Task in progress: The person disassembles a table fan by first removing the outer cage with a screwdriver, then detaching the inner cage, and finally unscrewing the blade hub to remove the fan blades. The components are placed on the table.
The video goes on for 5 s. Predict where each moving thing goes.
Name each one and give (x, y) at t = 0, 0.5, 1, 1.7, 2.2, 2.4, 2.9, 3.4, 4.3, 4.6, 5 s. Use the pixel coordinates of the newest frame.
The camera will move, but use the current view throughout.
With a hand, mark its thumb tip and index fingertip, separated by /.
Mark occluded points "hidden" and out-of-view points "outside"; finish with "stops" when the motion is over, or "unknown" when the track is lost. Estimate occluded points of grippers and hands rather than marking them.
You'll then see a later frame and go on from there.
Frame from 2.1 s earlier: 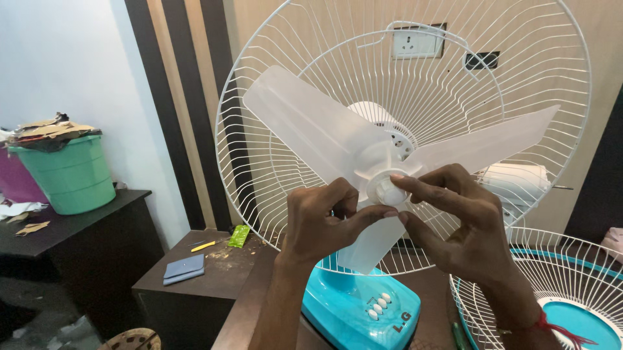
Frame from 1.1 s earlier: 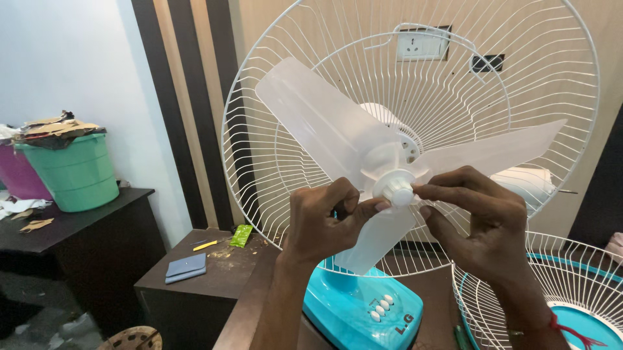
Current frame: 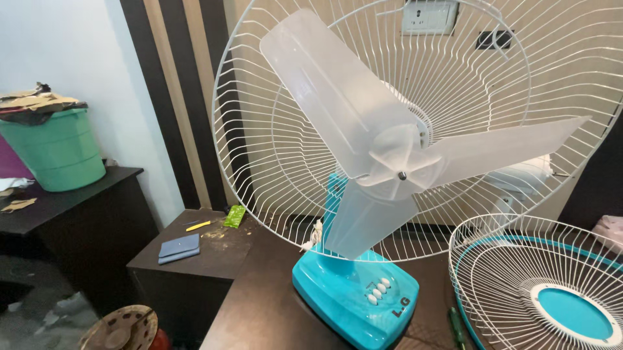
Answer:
white round blade cap nut: hidden hidden hidden (405, 317) (428, 297) (445, 291) (430, 322) (432, 318) (440, 304) (438, 287) (441, 282)

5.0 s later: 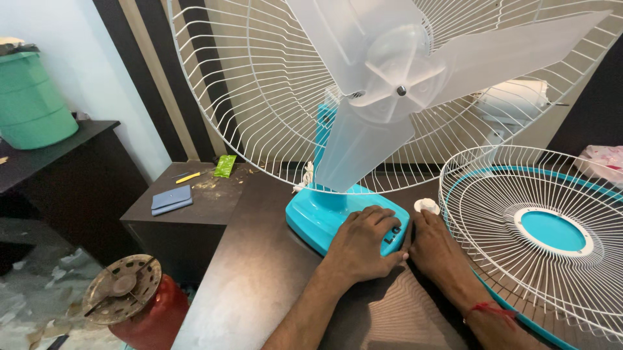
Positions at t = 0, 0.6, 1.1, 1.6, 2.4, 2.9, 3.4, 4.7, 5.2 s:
translucent three-blade fan propeller: (399, 80) (399, 80) (399, 80) (399, 80) (398, 82) (403, 78) (413, 101) outside (604, 225)
left hand: (402, 259)/(396, 223) (404, 261)/(396, 225) (427, 268)/(409, 226) (396, 219)/(390, 211) (403, 83)/(382, 61) (402, 99)/(385, 64) (405, 124)/(390, 74) (419, 111)/(414, 92) (418, 115)/(413, 94)
right hand: (408, 246)/(415, 220) (413, 237)/(412, 207) (415, 232)/(416, 215) (421, 223)/(432, 214) (410, 112)/(409, 101) (414, 114)/(413, 104) (416, 137)/(417, 126) outside outside

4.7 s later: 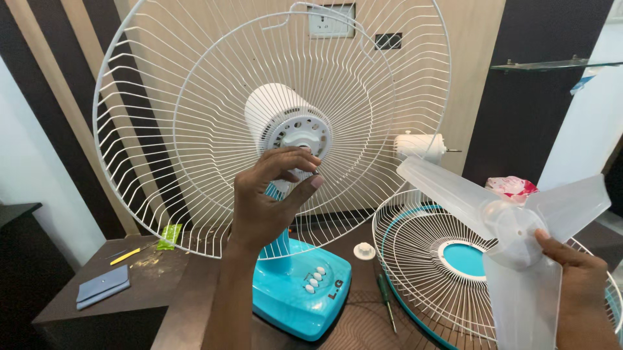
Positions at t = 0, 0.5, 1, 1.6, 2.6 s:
translucent three-blade fan propeller: (516, 233) (493, 244) (473, 254) (472, 255) (481, 263)
left hand: (320, 180)/(314, 166) (321, 182)/(314, 167) (319, 180)/(312, 166) (318, 181)/(312, 165) (282, 160)/(269, 147)
right hand: (546, 234)/(535, 234) (506, 236)/(510, 247) (488, 251)/(492, 259) (504, 237)/(526, 259) (398, 186)/(405, 180)

